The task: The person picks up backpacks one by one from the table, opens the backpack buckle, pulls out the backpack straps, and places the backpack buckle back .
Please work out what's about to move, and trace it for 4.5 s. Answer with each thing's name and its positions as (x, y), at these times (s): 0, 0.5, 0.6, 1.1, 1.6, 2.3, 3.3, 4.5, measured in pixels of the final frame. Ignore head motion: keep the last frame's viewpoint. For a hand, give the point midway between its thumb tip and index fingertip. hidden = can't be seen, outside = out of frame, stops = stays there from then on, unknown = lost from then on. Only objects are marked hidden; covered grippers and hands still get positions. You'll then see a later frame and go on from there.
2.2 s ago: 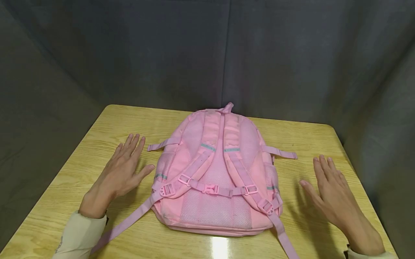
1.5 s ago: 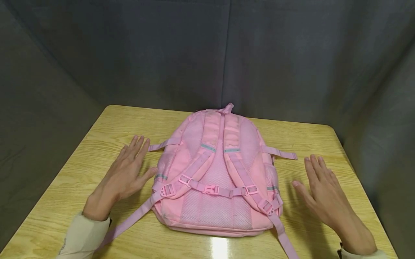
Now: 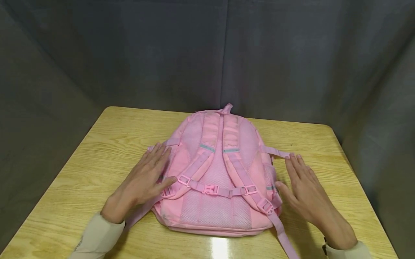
right hand: (278, 168) (273, 168) (272, 169) (266, 169) (264, 169) (259, 172) (243, 176) (227, 183)

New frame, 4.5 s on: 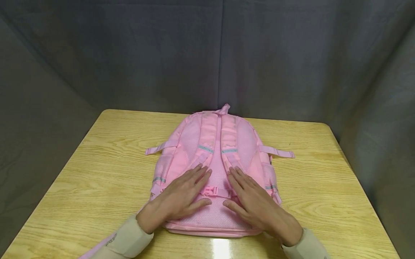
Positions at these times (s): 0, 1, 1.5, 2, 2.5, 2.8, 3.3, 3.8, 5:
left hand: (211, 183) (214, 189) stops
right hand: (226, 184) (221, 189) (221, 195) (222, 195) (220, 194) (218, 192) (217, 192) (217, 194) (217, 191)

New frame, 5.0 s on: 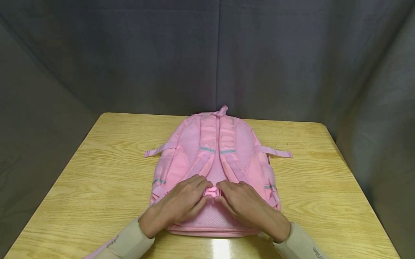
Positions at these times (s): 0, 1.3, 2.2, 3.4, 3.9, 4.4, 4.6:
right hand: (217, 191) (217, 191) (217, 189) (220, 189) (224, 187) stops

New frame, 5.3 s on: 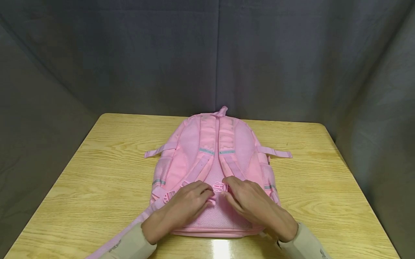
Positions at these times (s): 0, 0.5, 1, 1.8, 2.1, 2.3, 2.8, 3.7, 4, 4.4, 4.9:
left hand: (214, 194) (214, 196) (209, 181) (214, 180) (215, 181) (216, 182) (217, 183) stops

